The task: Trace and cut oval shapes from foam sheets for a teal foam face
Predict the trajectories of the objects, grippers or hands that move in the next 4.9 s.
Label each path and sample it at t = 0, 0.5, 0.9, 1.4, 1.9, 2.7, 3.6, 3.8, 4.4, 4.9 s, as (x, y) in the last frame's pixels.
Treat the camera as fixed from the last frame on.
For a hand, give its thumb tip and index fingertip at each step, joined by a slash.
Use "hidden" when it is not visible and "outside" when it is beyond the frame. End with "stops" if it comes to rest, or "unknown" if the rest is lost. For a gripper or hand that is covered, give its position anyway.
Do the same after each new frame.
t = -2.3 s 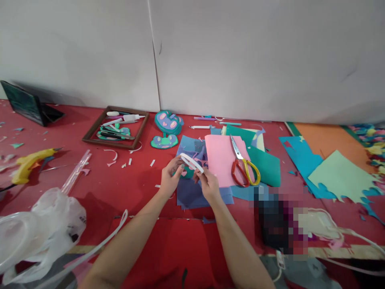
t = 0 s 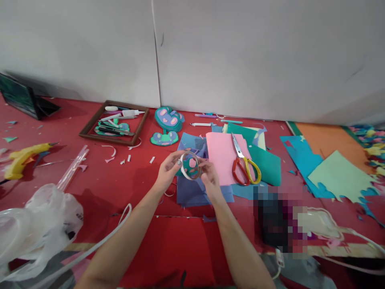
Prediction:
thin roll of double-sided tape: (191, 165) (194, 173) (194, 172) (199, 165) (201, 165) (200, 168) (198, 168) (212, 165) (230, 160) (229, 160)
small piece of white tape: hidden hidden hidden hidden hidden hidden hidden hidden (202, 157) (193, 161)
left hand: (183, 163)/(186, 154) (185, 172)/(185, 173) (181, 172)/(190, 173) (185, 172)/(190, 173) (184, 173)/(187, 174) (191, 175)/(189, 179) (192, 173)/(192, 176) (174, 161)/(176, 165) (181, 163)/(185, 156) (187, 176)/(192, 163)
right hand: (199, 174)/(197, 166) (197, 172)/(196, 174) (190, 174)/(189, 172) (194, 173)/(190, 173) (196, 174)/(191, 173) (196, 176)/(196, 177) (198, 171)/(206, 172) (215, 167)/(223, 168) (207, 159)/(205, 160) (194, 162)/(194, 164)

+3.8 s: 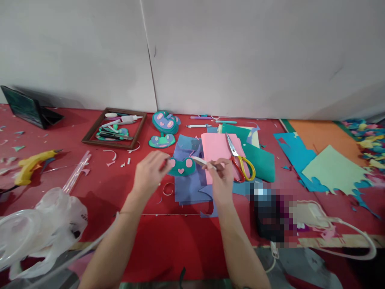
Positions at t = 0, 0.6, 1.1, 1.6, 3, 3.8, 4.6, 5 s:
thin roll of double-sided tape: (206, 164) (223, 159) stops
small piece of white tape: hidden (197, 157) (189, 161) (190, 161) (194, 162) (193, 161) (182, 165) (183, 165)
left hand: (169, 162)/(171, 166) (177, 164)/(182, 157) (184, 176)/(188, 164) (182, 173)/(188, 163) (181, 175)/(181, 172) (178, 166)/(179, 167) (182, 167)/(180, 168) (182, 167)/(180, 168)
right hand: (207, 165)/(215, 166) (202, 159)/(200, 160) (190, 162)/(190, 164) (189, 164)/(190, 167) (194, 161)/(195, 164) (192, 161)/(192, 164) (184, 166)/(185, 169) (184, 166)/(185, 169)

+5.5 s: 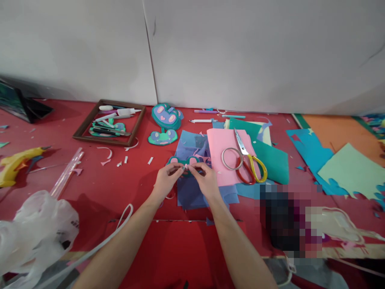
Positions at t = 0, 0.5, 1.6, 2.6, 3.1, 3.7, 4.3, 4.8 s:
left hand: (186, 168)/(184, 169) (185, 168)/(185, 170) (185, 171)/(185, 175) (186, 171)/(185, 173) (189, 171)/(189, 174) (190, 173)/(189, 174) (182, 169)/(184, 169) (183, 169)/(185, 169)
right hand: (189, 167)/(190, 170) (188, 167)/(190, 170) (188, 170)/(188, 174) (189, 169)/(188, 174) (191, 168)/(191, 174) (191, 168)/(192, 175) (190, 168)/(186, 168) (189, 170)/(182, 167)

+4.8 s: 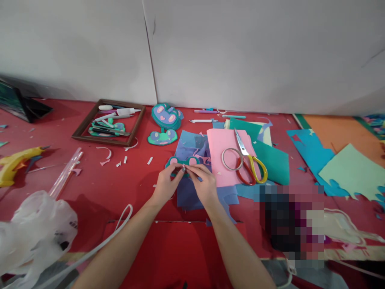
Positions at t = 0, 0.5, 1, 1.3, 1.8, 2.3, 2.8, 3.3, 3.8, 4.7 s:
small piece of white tape: (184, 167) (183, 166) hidden hidden hidden hidden (187, 169) (207, 158) (181, 168) (123, 188)
right hand: (189, 171)/(182, 167) (188, 171)/(181, 167) (187, 172)/(183, 170) (187, 171)/(183, 172) (187, 172)/(183, 172) (187, 172)/(183, 172) (189, 171)/(186, 171) (212, 160)/(206, 159) (166, 189)/(158, 188) (191, 168)/(187, 167)

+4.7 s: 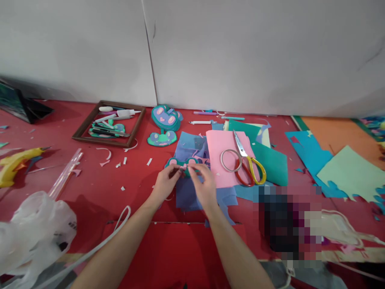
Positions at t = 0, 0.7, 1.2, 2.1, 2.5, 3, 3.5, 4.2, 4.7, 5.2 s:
right hand: (190, 169)/(186, 168) (191, 167)/(190, 173) (190, 169)/(190, 174) (194, 167)/(192, 171) (191, 169)/(189, 174) (186, 174)/(185, 177) (191, 169)/(192, 172) (189, 169)/(189, 171) (186, 172)/(186, 176) (184, 170)/(187, 176)

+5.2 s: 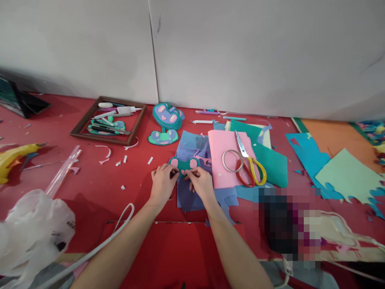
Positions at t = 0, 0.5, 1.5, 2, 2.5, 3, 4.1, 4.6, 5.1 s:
left hand: (177, 174)/(178, 174) (180, 174)/(181, 174) (176, 162)/(171, 165) (186, 171)/(183, 171) (189, 173)/(186, 173) (191, 175)/(187, 178) (179, 168)/(177, 170) (174, 170)/(173, 170) (182, 172)/(183, 168)

